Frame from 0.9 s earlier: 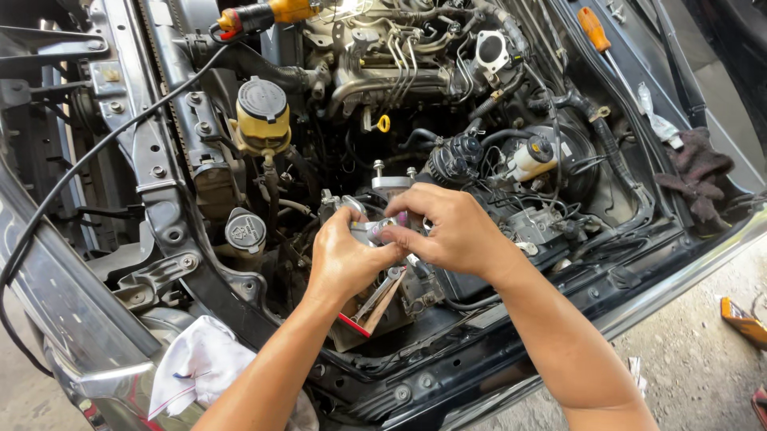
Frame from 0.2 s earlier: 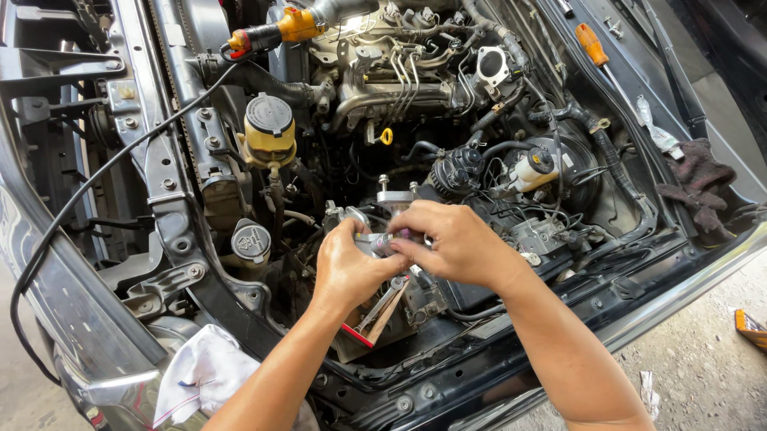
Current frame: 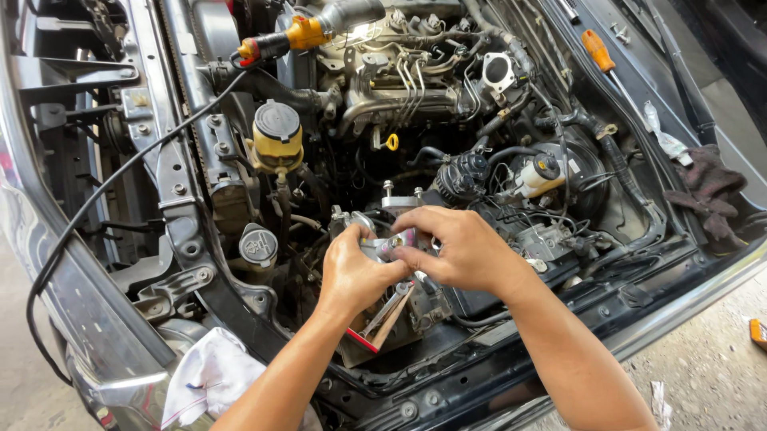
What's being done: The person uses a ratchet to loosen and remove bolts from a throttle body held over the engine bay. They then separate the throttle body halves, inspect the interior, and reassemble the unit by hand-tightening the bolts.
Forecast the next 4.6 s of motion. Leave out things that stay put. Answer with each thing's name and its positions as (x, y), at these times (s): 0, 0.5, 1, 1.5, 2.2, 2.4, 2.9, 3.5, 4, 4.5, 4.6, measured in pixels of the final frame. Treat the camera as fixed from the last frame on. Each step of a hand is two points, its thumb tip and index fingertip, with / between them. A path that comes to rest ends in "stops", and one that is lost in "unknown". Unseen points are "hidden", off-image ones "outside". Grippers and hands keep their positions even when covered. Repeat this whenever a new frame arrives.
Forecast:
left hand: (414, 262)/(375, 248) (411, 263)/(375, 247) (414, 262)/(375, 242) (413, 260)/(373, 237) (409, 257)/(375, 242) (411, 257)/(374, 241) (410, 253)/(371, 238) (405, 255)/(368, 232) (415, 258)/(373, 241) stops

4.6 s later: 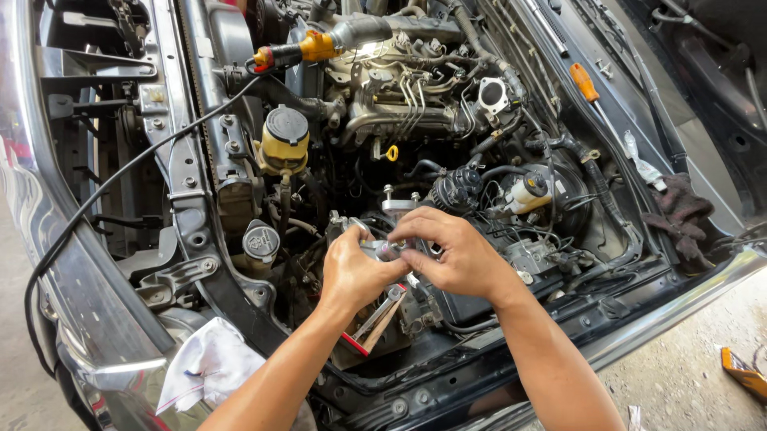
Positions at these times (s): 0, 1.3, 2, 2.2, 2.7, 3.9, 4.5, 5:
grey metal throttle body: (366, 247) (360, 245) (364, 252) (367, 251) (388, 264) (388, 246) (381, 235) (378, 232)
silver flanged throttle body half: (398, 211) (385, 216) (390, 217) (393, 216) (421, 232) (474, 196) (467, 210) (458, 185)
left hand: (409, 261)/(373, 247) (401, 250)/(361, 241) (405, 249)/(370, 244) (409, 250)/(372, 244) (424, 282)/(399, 249) (409, 250)/(385, 235) (411, 256)/(369, 228) (405, 253)/(363, 224)
right hand: (406, 254)/(396, 239) (463, 243)/(459, 238) (465, 264)/(457, 255) (452, 253)/(457, 246) (429, 207)/(410, 197) (484, 166)/(457, 181) (485, 179)/(460, 176) (487, 184)/(474, 174)

